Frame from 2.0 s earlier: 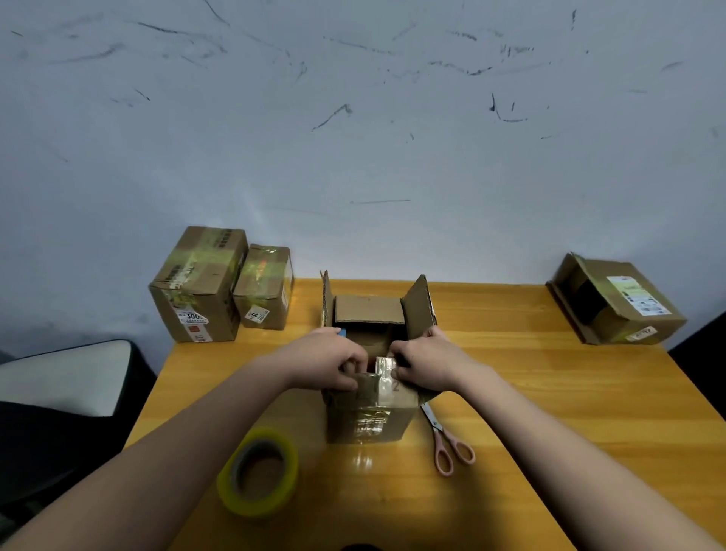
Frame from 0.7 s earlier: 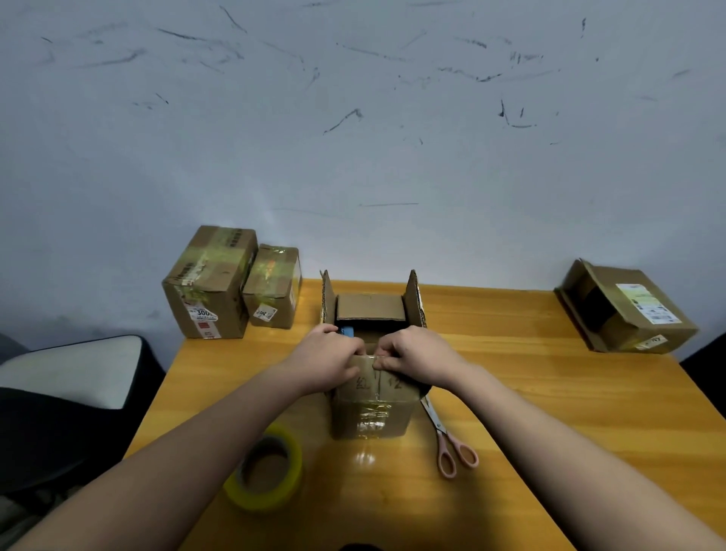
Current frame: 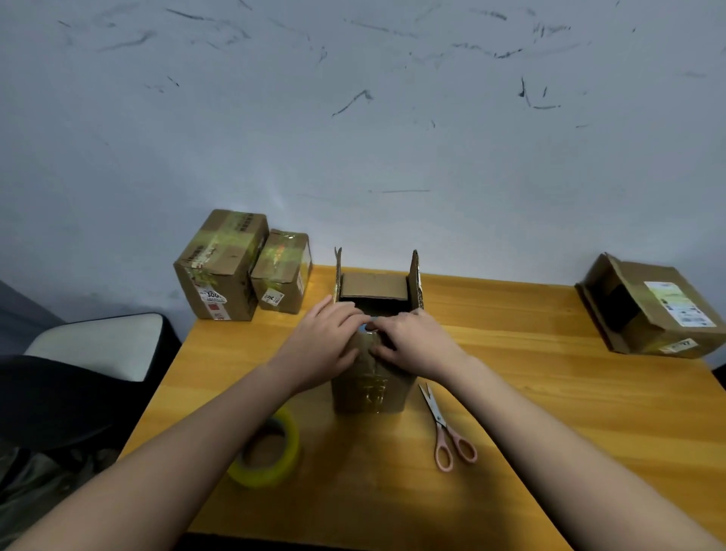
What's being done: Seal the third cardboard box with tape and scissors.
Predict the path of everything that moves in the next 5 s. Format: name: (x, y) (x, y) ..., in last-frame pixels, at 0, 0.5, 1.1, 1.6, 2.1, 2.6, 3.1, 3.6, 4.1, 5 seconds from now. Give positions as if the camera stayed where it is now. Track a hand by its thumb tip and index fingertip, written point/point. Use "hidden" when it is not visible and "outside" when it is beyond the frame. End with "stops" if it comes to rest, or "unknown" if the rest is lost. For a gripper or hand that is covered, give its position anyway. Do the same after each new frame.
yellow tape roll: (265, 448) (265, 445) (250, 415) (238, 391) (203, 394) (223, 384) (238, 406) (263, 415) (233, 415) (252, 426)
left hand: (358, 347)/(368, 318) (279, 452)/(276, 426) (263, 438)/(259, 434) (247, 395)/(248, 396) (238, 368)/(239, 376) (241, 368)/(248, 372) (257, 371)/(266, 391) (268, 401)/(254, 391) (250, 373)/(244, 372) (275, 376)/(272, 382)
right hand: (369, 338)/(366, 317) (302, 414)/(303, 416) (270, 415)/(291, 380) (275, 362)/(268, 362) (225, 340)/(236, 345) (260, 307)/(267, 312) (235, 316)/(244, 319) (239, 360)/(247, 359) (238, 364)/(245, 360) (369, 424)/(372, 430)

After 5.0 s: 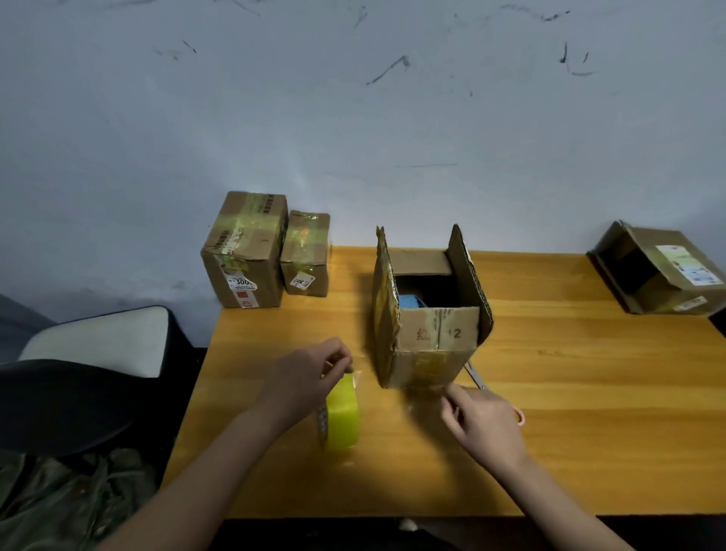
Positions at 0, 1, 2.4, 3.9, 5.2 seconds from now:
yellow tape roll: (339, 410) (339, 407) (306, 404) (315, 414) (316, 411)
pink-handled scissors: (483, 387) (499, 431) (340, 395) (353, 379) (353, 402)
left hand: (349, 359)/(347, 365) (349, 361)/(355, 370) (294, 356)/(298, 369) (300, 414)/(271, 357) (307, 402)/(274, 353)
right hand: (447, 398)/(447, 403) (508, 456)/(521, 454) (352, 415)/(373, 388) (357, 403)/(378, 390) (308, 411)/(303, 415)

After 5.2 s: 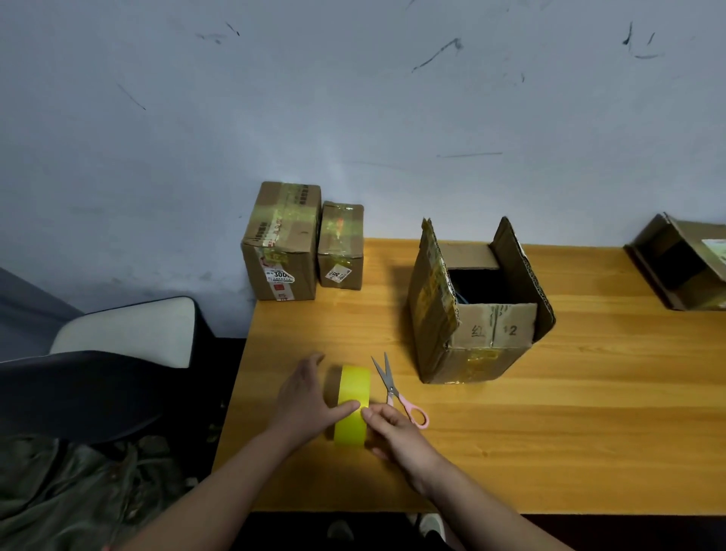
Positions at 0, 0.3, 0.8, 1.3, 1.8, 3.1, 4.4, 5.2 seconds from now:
yellow tape roll: (352, 404) (334, 414) (332, 432) stops
strip of clear tape: hidden (297, 331) (324, 325) (468, 306) (522, 327) (514, 302) (499, 304) (495, 305)
left hand: (359, 397)/(321, 347) (337, 365)/(301, 328) (315, 330)/(332, 328) (436, 286)/(459, 319) (513, 294)/(527, 314) (501, 313)/(499, 300) (477, 302)/(490, 277) (489, 308)/(493, 280)
right hand: (361, 407)/(354, 410) (363, 412)/(350, 410) (366, 434)/(368, 432) (482, 299)/(471, 307) (548, 305)/(535, 311) (534, 295)/(535, 277) (516, 318)/(512, 291) (508, 321)/(504, 296)

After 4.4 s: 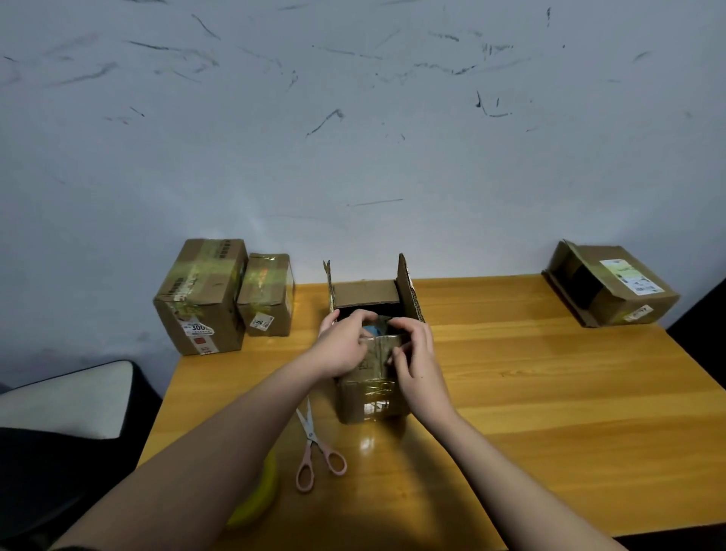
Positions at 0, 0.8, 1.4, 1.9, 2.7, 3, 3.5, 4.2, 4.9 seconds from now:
left hand: (364, 336)/(378, 311) (376, 341)/(380, 313) (380, 341)/(380, 315) (377, 340)/(378, 307) (378, 352)/(361, 285) (369, 344)/(367, 289) (369, 353)/(380, 341) (375, 358)/(379, 341) (383, 346)/(376, 349)
right hand: (398, 347)/(390, 322) (393, 352)/(387, 327) (385, 351)/(392, 322) (384, 351)/(391, 325) (392, 351)/(394, 324) (388, 335)/(392, 322) (384, 335)/(397, 325) (395, 324)/(418, 325) (386, 350)/(392, 354)

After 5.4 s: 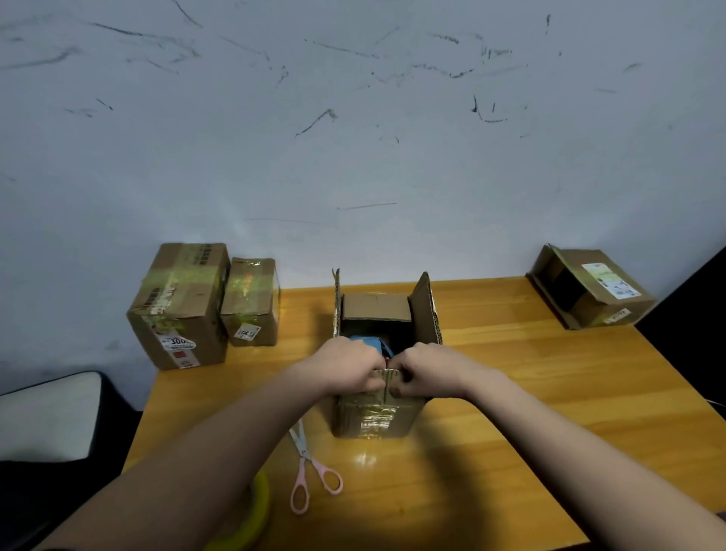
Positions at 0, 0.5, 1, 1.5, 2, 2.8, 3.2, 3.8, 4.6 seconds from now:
left hand: (383, 376)/(372, 372) (385, 376)/(374, 373) (390, 356)/(383, 363) (391, 378)/(377, 369) (397, 370)/(381, 374) (383, 375)/(379, 370) (390, 369)/(377, 355) (373, 397)/(363, 387) (387, 392)/(377, 348)
right hand: (393, 385)/(399, 384) (384, 384)/(396, 380) (388, 355)/(390, 359) (390, 385)/(400, 373) (393, 382)/(402, 376) (389, 385)/(396, 378) (392, 361)/(392, 354) (395, 402)/(391, 360) (397, 386)/(396, 342)

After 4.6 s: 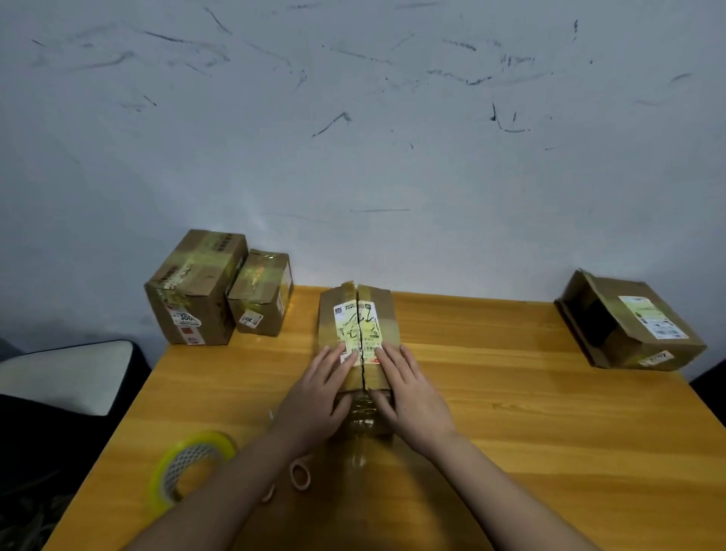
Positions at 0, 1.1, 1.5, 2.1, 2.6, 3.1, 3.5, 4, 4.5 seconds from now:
yellow tape roll: (193, 474) (193, 474) (193, 474) (177, 464) (148, 387) (138, 347) (103, 328) (88, 287) (84, 264)
left hand: (353, 390)/(355, 346) (361, 366)/(362, 334) (303, 336)/(315, 331) (221, 503)/(208, 467) (208, 413)/(197, 413) (218, 379)/(222, 370) (208, 363)/(222, 343) (201, 310)/(222, 315) (207, 314)/(235, 305)
right hand: (369, 387)/(376, 343) (365, 355)/(367, 336) (335, 328)/(356, 347) (259, 427)/(256, 417) (214, 388)/(241, 361) (214, 363)/(225, 345) (216, 344)/(221, 313) (210, 338)/(219, 324) (214, 325)/(219, 285)

